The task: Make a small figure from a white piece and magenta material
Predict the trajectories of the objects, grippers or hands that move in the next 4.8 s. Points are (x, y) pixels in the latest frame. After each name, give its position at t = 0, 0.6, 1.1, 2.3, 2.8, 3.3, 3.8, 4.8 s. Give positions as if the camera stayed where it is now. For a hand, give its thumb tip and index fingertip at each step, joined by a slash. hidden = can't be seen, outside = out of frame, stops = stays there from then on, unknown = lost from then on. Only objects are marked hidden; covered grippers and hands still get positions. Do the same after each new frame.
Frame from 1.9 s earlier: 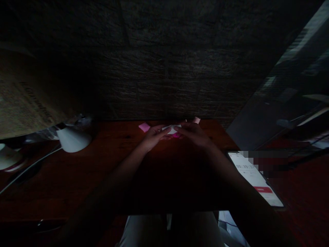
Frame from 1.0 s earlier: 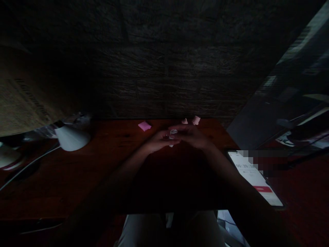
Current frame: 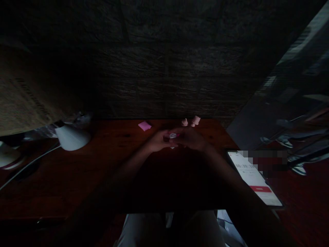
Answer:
white modeling piece: (173, 137) (172, 133) (168, 135) (167, 137) (169, 138) (168, 137) (161, 127) (157, 126)
magenta lump: hidden hidden hidden hidden hidden hidden (175, 130) (167, 134)
left hand: (178, 147)/(175, 139) (180, 143)/(183, 132) (179, 142)/(180, 137) (176, 140)/(177, 140) (175, 139)/(176, 136) (173, 139)/(175, 137) (166, 130)/(165, 135) (166, 124)/(161, 131)
right hand: (170, 141)/(167, 136) (168, 137)/(168, 128) (166, 138)/(165, 130) (167, 137)/(163, 132) (168, 132)/(167, 132) (166, 134)/(166, 134) (165, 132)/(167, 123) (169, 135)/(168, 127)

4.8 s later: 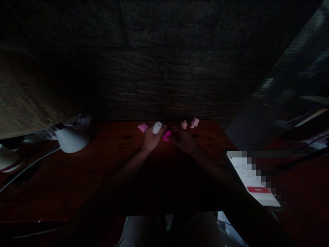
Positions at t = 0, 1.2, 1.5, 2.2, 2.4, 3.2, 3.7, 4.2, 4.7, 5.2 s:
white modeling piece: (157, 128) (168, 138) (167, 139) (171, 143) (170, 144) (169, 143) (169, 142) (168, 142) (169, 145) (170, 140)
left hand: (165, 126)/(160, 133) (177, 142)/(176, 142) (178, 146)/(176, 143) (180, 153)/(179, 148) (181, 154)/(177, 151) (178, 149)/(177, 149) (176, 147)/(177, 145) (180, 156)/(178, 154) (180, 154)/(180, 151) (181, 148)/(180, 146)
right hand: (169, 137)/(167, 129) (167, 137)/(164, 132) (168, 141)/(164, 135) (170, 136)/(165, 142) (168, 139)/(164, 141) (164, 143)/(161, 137) (164, 140)/(160, 138) (169, 148)/(162, 140) (168, 144)/(163, 142) (172, 145)/(164, 137)

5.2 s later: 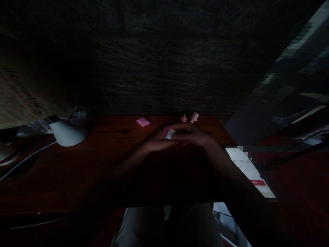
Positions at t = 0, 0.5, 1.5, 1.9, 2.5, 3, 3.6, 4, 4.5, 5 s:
white modeling piece: (170, 134) (168, 136) (170, 137) (169, 136) (168, 132) (166, 131) (164, 129) stops
left hand: (180, 142)/(180, 140) (178, 136)/(178, 138) (177, 131)/(174, 137) (176, 129)/(173, 136) (170, 120)/(175, 131) (171, 123)/(174, 128) (168, 118)/(171, 126) (168, 118)/(170, 126) (168, 116)/(168, 126) (169, 115)/(168, 126)
right hand: (171, 138)/(163, 131) (170, 130)/(165, 128) (172, 126)/(168, 124) (171, 125)/(165, 125) (174, 120)/(169, 122) (171, 121)/(171, 128) (167, 128)/(165, 120) (167, 127)/(165, 120) (167, 127)/(163, 119) (167, 126)/(162, 118)

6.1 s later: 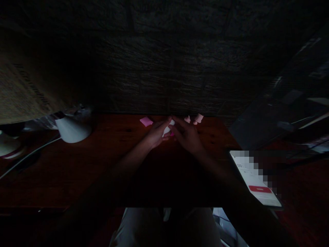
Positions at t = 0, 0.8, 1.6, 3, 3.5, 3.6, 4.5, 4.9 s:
left hand: (173, 115)/(171, 126) (173, 115)/(174, 129) (173, 118)/(172, 134) (168, 124)/(167, 134) (172, 135)/(173, 124) (171, 134)/(173, 125) (170, 131)/(169, 125) (170, 131)/(168, 125)

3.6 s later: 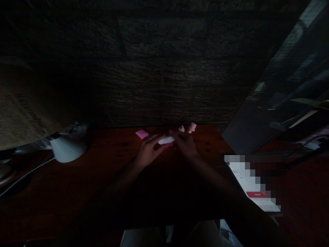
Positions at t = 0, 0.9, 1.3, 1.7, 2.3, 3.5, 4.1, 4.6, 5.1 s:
left hand: (166, 145)/(167, 136) (165, 143)/(164, 137) (165, 143)/(163, 137) (165, 143)/(163, 137) (166, 143)/(164, 138) (166, 144)/(168, 146) (169, 145)/(170, 146) (170, 147)/(171, 146) (169, 144)/(168, 149)
right hand: (168, 130)/(168, 138) (190, 128)/(192, 128) (190, 129)/(192, 125) (193, 125)/(197, 124) (166, 137)/(165, 130) (165, 139)/(163, 133) (164, 138)/(162, 134) (168, 136)/(165, 137) (167, 133)/(165, 135)

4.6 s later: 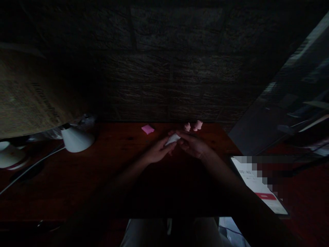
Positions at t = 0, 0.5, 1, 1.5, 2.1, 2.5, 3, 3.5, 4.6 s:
white modeling piece: (173, 139) (173, 138) (173, 140) (170, 145) (172, 137) (173, 138) (172, 139) (170, 140) (168, 141)
left hand: (176, 144)/(177, 143) (176, 140)/(174, 146) (174, 140)/(173, 146) (171, 142)/(174, 147) (174, 141)/(174, 143) (173, 138)/(174, 143) (174, 141)/(171, 146) (171, 139)/(172, 145) (171, 134)/(173, 143)

